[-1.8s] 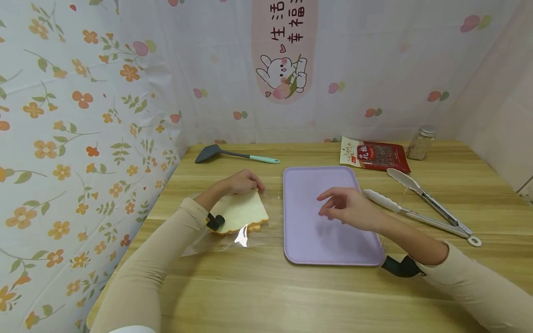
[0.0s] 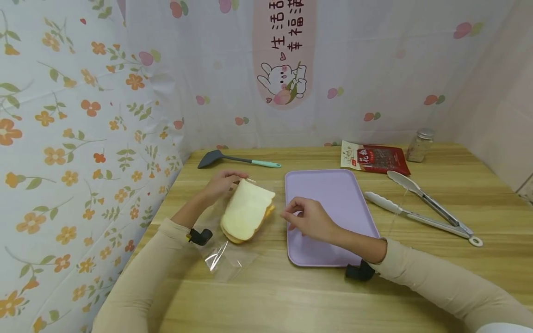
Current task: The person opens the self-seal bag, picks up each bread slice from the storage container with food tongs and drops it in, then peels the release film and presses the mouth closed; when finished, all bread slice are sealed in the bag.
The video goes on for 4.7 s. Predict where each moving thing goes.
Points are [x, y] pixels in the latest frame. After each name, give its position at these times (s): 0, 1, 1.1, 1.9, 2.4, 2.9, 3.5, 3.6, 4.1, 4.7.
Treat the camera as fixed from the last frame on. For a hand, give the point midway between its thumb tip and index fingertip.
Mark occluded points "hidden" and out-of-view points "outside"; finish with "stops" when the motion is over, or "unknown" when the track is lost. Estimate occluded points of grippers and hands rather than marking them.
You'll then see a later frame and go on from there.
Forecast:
clear self-seal bag with bread slices: [245, 216] [267, 193] [269, 184] [266, 178] [264, 182] [265, 181] [271, 183] [273, 184] stops
left hand: [247, 176] [240, 159] [237, 151] [232, 142] [228, 145] [227, 146] [232, 151] stops
right hand: [286, 217] [318, 170] [320, 158] [320, 146] [323, 137] [316, 138] [321, 139] [322, 139] [325, 137] [326, 135]

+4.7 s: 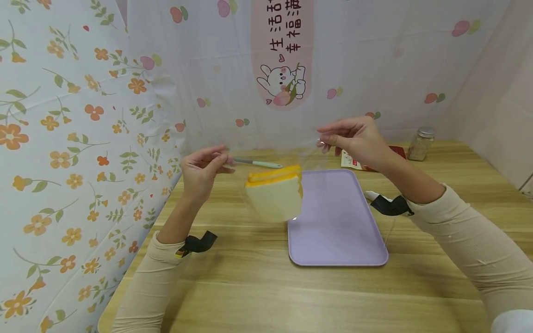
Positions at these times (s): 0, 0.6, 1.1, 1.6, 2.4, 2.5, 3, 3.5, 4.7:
clear self-seal bag with bread slices: [273, 185] [273, 188] [272, 184] [273, 184] [275, 182] [275, 183] [271, 183] [272, 178] [277, 173]
right hand: [323, 135] [326, 140] [330, 143] [335, 140] [335, 141] [335, 142] [332, 146] [323, 139] [320, 138]

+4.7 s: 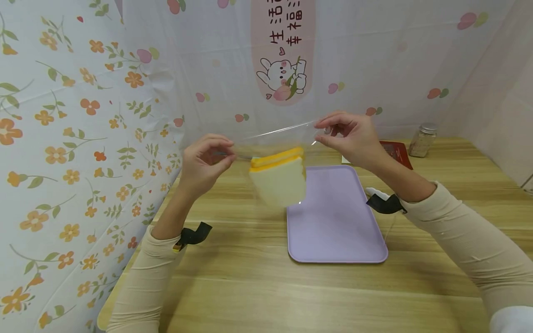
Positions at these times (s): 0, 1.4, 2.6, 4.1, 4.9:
clear self-seal bag with bread slices: [277, 170] [267, 182] [262, 185] [261, 176] [251, 179]
left hand: [236, 153] [257, 136] [249, 138] [227, 152] [221, 162]
right hand: [321, 133] [276, 159] [298, 170] [317, 138] [300, 153]

